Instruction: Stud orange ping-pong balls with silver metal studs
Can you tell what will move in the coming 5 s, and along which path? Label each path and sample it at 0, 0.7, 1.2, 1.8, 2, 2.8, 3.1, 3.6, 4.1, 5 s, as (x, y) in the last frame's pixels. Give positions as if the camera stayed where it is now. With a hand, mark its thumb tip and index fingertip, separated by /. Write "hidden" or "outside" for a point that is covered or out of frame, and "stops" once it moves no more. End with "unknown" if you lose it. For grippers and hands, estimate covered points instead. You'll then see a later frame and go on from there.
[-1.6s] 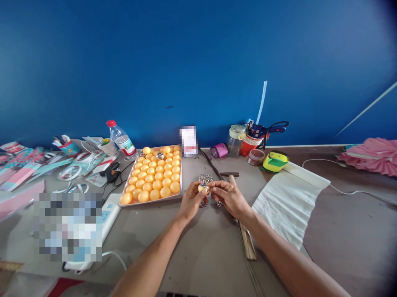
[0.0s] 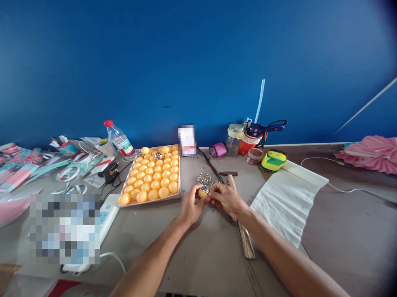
orange ping-pong ball with silver studs: (203, 191) (203, 189) (202, 187) (202, 187) (202, 188) (203, 190) (203, 189) (202, 187) (199, 185) (200, 183)
left hand: (210, 198)/(204, 188) (207, 193)/(203, 184) (206, 191)/(202, 183) (206, 191)/(203, 182) (206, 192)/(203, 182) (208, 195)/(204, 184) (207, 192)/(206, 183) (202, 187)/(204, 184) (197, 184)/(200, 182) (203, 189)/(202, 179)
right hand: (206, 193)/(212, 194) (214, 191)/(212, 194) (215, 181)/(217, 186) (209, 188)/(212, 191) (209, 189)/(210, 192) (208, 191)/(210, 193) (215, 181)/(216, 188) (211, 195)/(212, 195) (214, 192)/(215, 186) (219, 190)/(217, 194)

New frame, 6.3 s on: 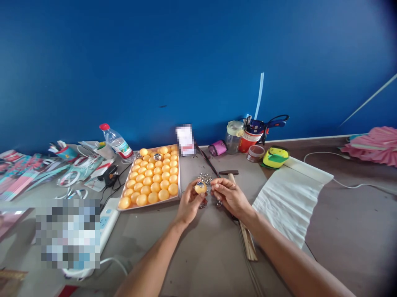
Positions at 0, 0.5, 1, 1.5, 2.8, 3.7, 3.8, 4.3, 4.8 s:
right hand: (214, 186)/(212, 185) (209, 191)/(210, 192) (208, 193)/(209, 194) (209, 195)/(209, 195) (212, 191)/(211, 191) (216, 192)/(211, 195) (217, 190)/(209, 187) (217, 188)/(209, 188) (215, 186)/(212, 186)

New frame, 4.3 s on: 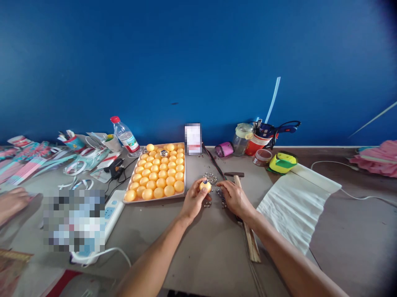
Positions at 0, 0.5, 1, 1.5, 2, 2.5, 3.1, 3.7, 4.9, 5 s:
orange ping-pong ball with silver studs: (205, 186) (205, 187) (206, 188) (207, 189) (207, 189) (207, 189) (208, 190) (210, 191) stops
left hand: (207, 187)/(207, 181) (208, 188)/(207, 181) (210, 189)/(208, 181) (211, 190)/(209, 182) (211, 190)/(210, 182) (211, 190)/(209, 182) (214, 193)/(212, 184) (215, 196)/(213, 184) stops
right hand: (223, 187)/(215, 186) (222, 186)/(218, 185) (218, 195)/(214, 191) (219, 190)/(218, 193) (220, 193)/(219, 195) (224, 192)/(222, 194) (220, 184)/(220, 187) (217, 190)/(217, 191) (214, 192)/(216, 194) (214, 192)/(217, 194)

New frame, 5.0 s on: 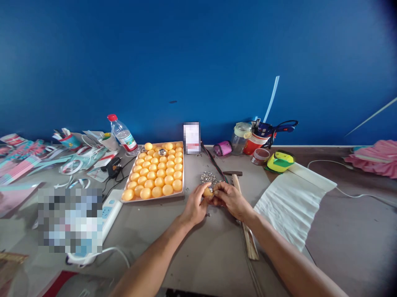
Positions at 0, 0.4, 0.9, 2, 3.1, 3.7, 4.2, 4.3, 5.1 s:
right hand: (212, 190)/(215, 193) (218, 183)/(219, 188) (217, 196)/(214, 194) (224, 188)/(224, 188) (214, 192)/(213, 194) (212, 192)/(216, 194) (210, 193)/(215, 199) (211, 193)/(215, 198) (217, 187)/(216, 191)

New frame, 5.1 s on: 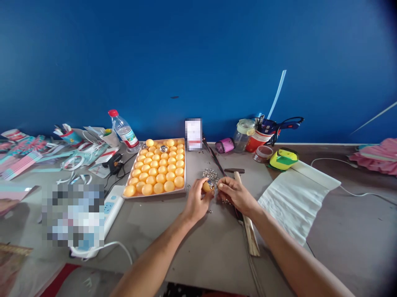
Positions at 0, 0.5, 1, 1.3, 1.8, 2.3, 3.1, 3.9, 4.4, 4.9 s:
orange ping-pong ball with silver studs: (208, 187) (206, 186) (202, 182) (203, 182) (205, 184) (206, 185) (208, 186) (200, 180) (206, 184) (207, 186)
left hand: (212, 191)/(210, 180) (209, 189)/(208, 178) (207, 186)/(204, 175) (206, 186)/(204, 176) (208, 187)/(207, 176) (210, 188)/(208, 178) (209, 191)/(210, 181) (203, 183)/(200, 173) (208, 188)/(208, 178) (210, 190)/(210, 179)
right hand: (218, 184)/(217, 188) (222, 190)/(221, 193) (217, 194)/(213, 191) (218, 193)/(215, 192) (219, 184)/(216, 188) (217, 187)/(214, 186) (214, 190)/(214, 191) (213, 196)/(210, 195) (215, 194)/(213, 197) (219, 188)/(222, 189)

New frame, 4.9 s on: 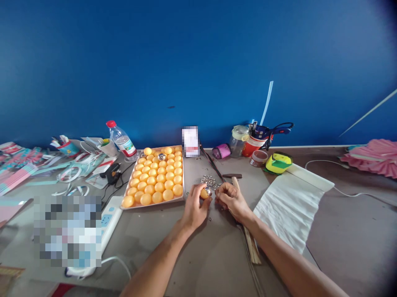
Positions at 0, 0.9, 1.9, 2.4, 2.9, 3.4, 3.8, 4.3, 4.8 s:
right hand: (218, 195)/(221, 195) (217, 188)/(217, 187) (214, 192)/(214, 194) (212, 195)/(212, 196) (212, 196)/(214, 198) (211, 196)/(215, 199) (210, 196)/(217, 199) (217, 194)/(214, 188) (220, 193)/(216, 197)

